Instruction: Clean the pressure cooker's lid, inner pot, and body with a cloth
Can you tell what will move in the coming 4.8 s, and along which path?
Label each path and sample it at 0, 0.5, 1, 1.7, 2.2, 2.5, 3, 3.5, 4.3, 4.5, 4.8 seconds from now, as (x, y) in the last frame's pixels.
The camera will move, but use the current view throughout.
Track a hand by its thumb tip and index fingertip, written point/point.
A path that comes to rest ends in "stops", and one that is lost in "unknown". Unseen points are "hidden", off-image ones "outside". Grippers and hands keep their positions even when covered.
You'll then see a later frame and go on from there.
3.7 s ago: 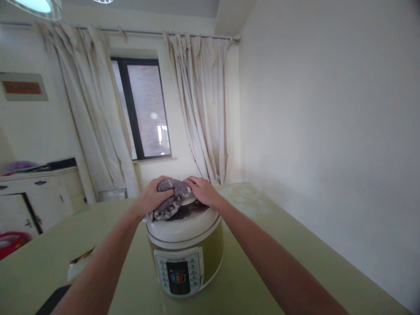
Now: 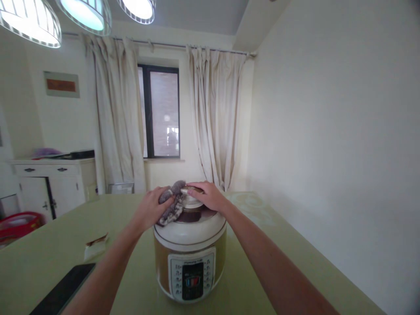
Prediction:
gray-purple cloth with white trim: (173, 203) (164, 203) (156, 203) (172, 208) (155, 205) (147, 222) (196, 219) (224, 213) (215, 189) (215, 196) (212, 208)
right hand: (187, 192)/(184, 185) (188, 192)/(185, 185) (188, 191)/(186, 185) (188, 191)/(186, 191) (187, 191)/(186, 185) (186, 191)/(184, 186) (216, 169)/(202, 171) (229, 203)/(229, 188) (213, 192)/(213, 180) (214, 205)/(209, 195) (203, 210)/(205, 202)

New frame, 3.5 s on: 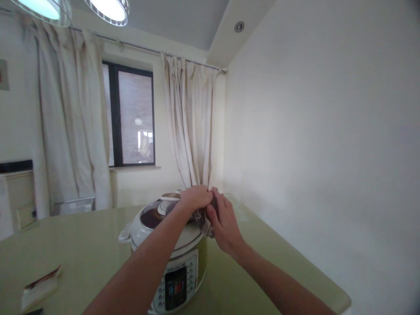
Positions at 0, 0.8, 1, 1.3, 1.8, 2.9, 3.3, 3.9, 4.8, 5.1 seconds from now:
gray-purple cloth with white trim: (205, 215) (195, 193) (196, 200) (193, 212) (195, 205) (199, 197) (191, 215) (190, 216) (199, 201) (202, 203)
left hand: (214, 187)/(212, 194) (171, 191)/(174, 195) stops
right hand: (209, 205)/(209, 192) (194, 197)/(193, 185) (195, 209)/(190, 200) (185, 216)/(187, 207) (188, 209)/(191, 203) (193, 191)/(194, 190) (191, 223)/(192, 211) (190, 226)/(190, 213) (192, 196)/(194, 196) (200, 200)/(201, 197)

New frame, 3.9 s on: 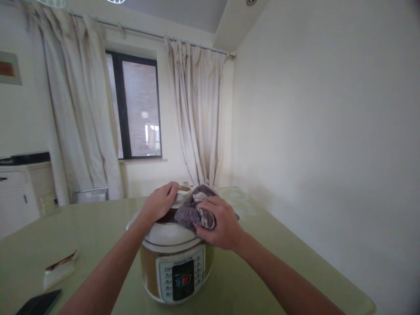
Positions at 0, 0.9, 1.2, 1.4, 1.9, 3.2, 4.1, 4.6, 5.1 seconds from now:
gray-purple cloth with white trim: (197, 210) (206, 195) (209, 197) (203, 231) (219, 208) (204, 269) (181, 293) (167, 238) (180, 229)
left hand: (177, 185)/(180, 190) (177, 185)/(179, 190) (177, 185)/(179, 190) (177, 185)/(179, 189) (177, 185)/(179, 190) (177, 185)/(179, 189) (174, 177)/(180, 187) (176, 181)/(185, 187) (178, 184)/(181, 185)
right hand: (196, 220)/(197, 207) (199, 189)/(200, 189) (207, 194)/(208, 190) (200, 253)/(200, 231) (217, 190)/(214, 191) (207, 263)/(215, 243) outside (144, 284)/(141, 260) (156, 251)/(166, 219)

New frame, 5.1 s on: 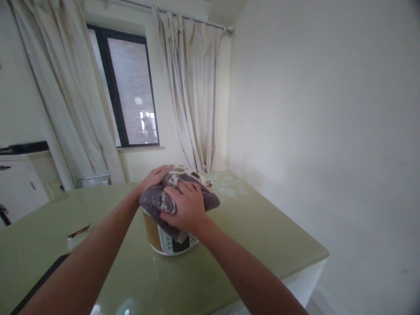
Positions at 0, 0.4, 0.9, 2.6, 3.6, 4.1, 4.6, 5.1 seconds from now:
gray-purple cloth with white trim: (176, 201) (189, 235) (165, 236) (178, 212) (159, 195) (193, 213) (140, 188) (140, 242)
left hand: (173, 166)/(177, 167) (173, 167)/(176, 167) (173, 168)/(175, 167) (175, 224)/(155, 194) (154, 199)/(148, 196) (192, 209)/(196, 201) (137, 185)/(135, 183) (138, 235)/(136, 243)
right hand: (157, 217)/(164, 194) (187, 254)/(183, 244) (150, 266)/(149, 250) unknown

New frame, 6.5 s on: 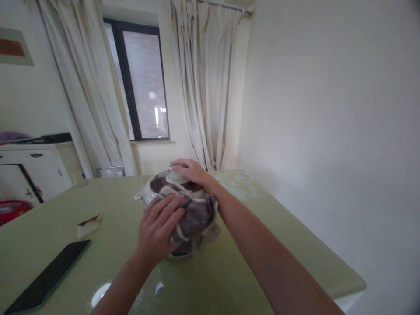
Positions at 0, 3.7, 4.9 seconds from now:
gray-purple cloth with white trim: (188, 219) hidden (163, 191)
right hand: (172, 167)/(168, 165) (172, 165)/(172, 166) (175, 157)/(173, 166)

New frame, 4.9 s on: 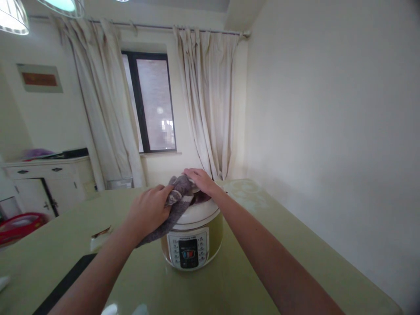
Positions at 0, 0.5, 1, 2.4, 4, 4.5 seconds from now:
gray-purple cloth with white trim: (173, 203) (165, 186) (153, 195) hidden (188, 252) (153, 250)
left hand: (165, 200)/(170, 192) (174, 179)/(169, 180) (158, 190)/(155, 195) unknown
right hand: (183, 169)/(181, 178) (181, 174)/(181, 173) (179, 178)/(178, 176) (176, 179)/(179, 177) stops

